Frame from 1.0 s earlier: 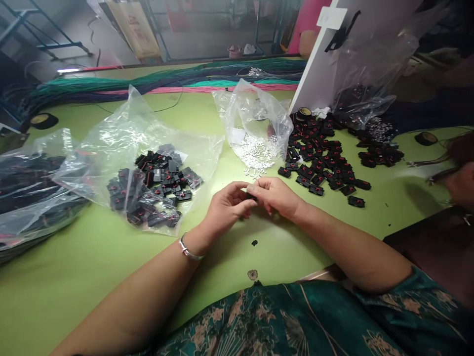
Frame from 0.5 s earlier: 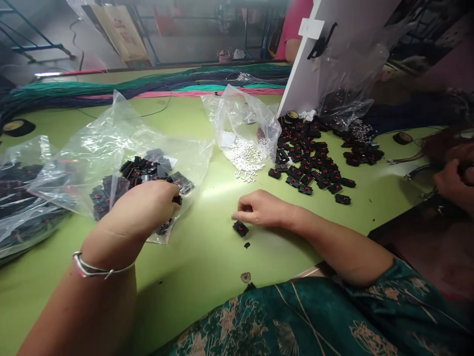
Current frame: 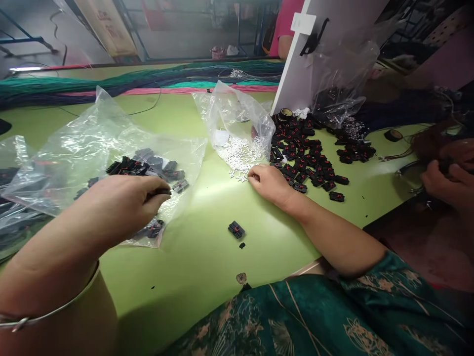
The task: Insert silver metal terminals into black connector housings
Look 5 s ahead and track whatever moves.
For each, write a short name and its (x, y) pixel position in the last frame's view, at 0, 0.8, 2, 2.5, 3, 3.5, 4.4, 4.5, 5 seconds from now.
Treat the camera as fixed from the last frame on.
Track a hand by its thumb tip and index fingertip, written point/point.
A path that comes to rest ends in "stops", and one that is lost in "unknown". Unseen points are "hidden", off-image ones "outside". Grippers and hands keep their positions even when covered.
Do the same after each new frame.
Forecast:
black connector housing with red tab: (162, 192) (227, 192) (227, 193) (218, 185) (222, 187) (228, 191) stops
left hand: (173, 198)/(173, 198) (226, 187)/(233, 183) (230, 193)/(229, 188) (221, 184)/(220, 180) (223, 186)/(222, 181) (229, 192)/(232, 180) (233, 194)/(234, 186) stops
right hand: (252, 177)/(249, 180) (243, 191)/(244, 193) (235, 198)/(229, 196) (256, 171)/(252, 171) (247, 177)/(247, 180) (237, 190)/(241, 195) (232, 193)/(238, 195) (231, 193)/(238, 194) (230, 186)/(236, 194)

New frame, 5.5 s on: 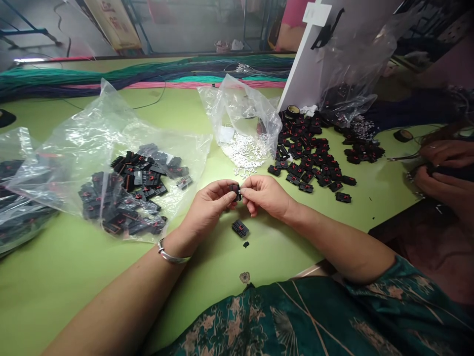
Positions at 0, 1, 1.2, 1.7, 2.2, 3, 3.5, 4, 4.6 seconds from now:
black connector housing with red tab: (236, 193) (236, 193) (237, 193) (234, 190) (232, 190) hidden hidden hidden (236, 177)
left hand: (239, 194)/(237, 185) (239, 195)/(238, 185) (243, 196)/(242, 187) (238, 192)/(236, 184) (240, 193)/(234, 185) (250, 197)/(237, 186) unknown
right hand: (238, 192)/(244, 195) (240, 193)/(244, 194) (242, 194)/(247, 196) (240, 190)/(243, 193) (240, 191)/(242, 193) (236, 184)/(236, 190) (241, 178)/(244, 184) (254, 167)/(256, 175) (244, 174)/(244, 177)

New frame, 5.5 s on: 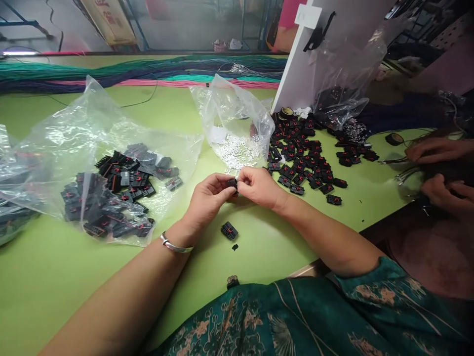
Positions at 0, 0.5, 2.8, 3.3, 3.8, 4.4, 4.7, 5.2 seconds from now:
black connector housing with red tab: (233, 185) (233, 183) (226, 239) stops
black connector housing with red tab: hidden hidden (173, 181) (213, 186) (228, 181) (223, 176) (224, 178) (231, 182)
left hand: (238, 189)/(234, 181) (235, 184)/(233, 177) (174, 189)/(172, 191) (214, 191)/(220, 177) (231, 180)/(230, 171) (226, 176)/(223, 168) (226, 177)/(224, 169) (232, 182)/(232, 174)
right hand: (238, 186)/(242, 188) (236, 182)/(240, 184) (251, 175)/(248, 178) (246, 177)/(245, 179) (244, 178)/(242, 179) (242, 178)/(239, 181) stops

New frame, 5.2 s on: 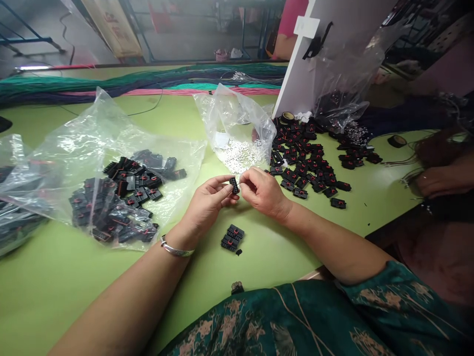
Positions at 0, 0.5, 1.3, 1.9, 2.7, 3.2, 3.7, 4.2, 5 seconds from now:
black connector housing with red tab: (234, 186) (234, 186) (222, 179) (224, 179) (224, 179) (234, 186) (233, 185) (229, 185) (234, 189)
left hand: (235, 186)/(235, 178) (237, 187)/(233, 181) (225, 177)/(219, 171) (226, 178)/(221, 172) (227, 179)/(225, 172) (236, 187)/(233, 179) (236, 188)/(230, 181) (233, 187)/(226, 179) (238, 191)/(234, 181)
right hand: (243, 184)/(243, 188) (240, 185)/(239, 186) (250, 178)/(247, 182) (240, 185)/(239, 187) (240, 184)/(239, 186) (242, 181)/(240, 184) (241, 183)/(240, 184) (240, 188)/(232, 185) (242, 187)/(240, 192)

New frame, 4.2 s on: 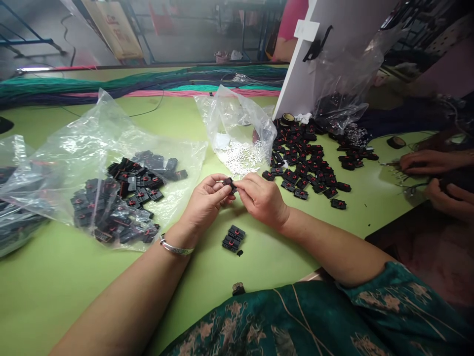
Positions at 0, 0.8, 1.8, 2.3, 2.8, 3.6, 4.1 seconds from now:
small silver metal terminal: (233, 183) (240, 188) stops
left hand: (234, 188)/(227, 180) (239, 192)/(235, 182) stops
right hand: (240, 189)/(232, 186) (242, 188)/(241, 193) (240, 188)/(242, 191) stops

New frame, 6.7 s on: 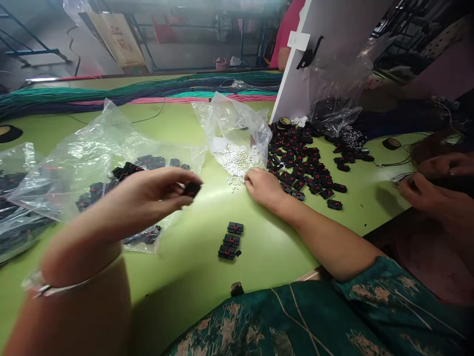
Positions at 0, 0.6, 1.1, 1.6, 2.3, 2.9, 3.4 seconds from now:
black connector housing with red tab: (192, 189) (230, 189) (233, 191) (230, 190) (232, 191) (229, 186) (220, 182)
left hand: (198, 199)/(204, 186) (232, 191)/(234, 181) (235, 194)/(236, 184) (232, 191)/(230, 181) (235, 193)/(233, 183) (231, 188)/(228, 179) (224, 182)/(219, 173)
right hand: (249, 180)/(247, 183) (243, 185)/(241, 188) (240, 190)/(240, 192) (238, 189)/(234, 194) (238, 191)/(237, 194) (242, 181)/(243, 186) (237, 187)/(237, 189)

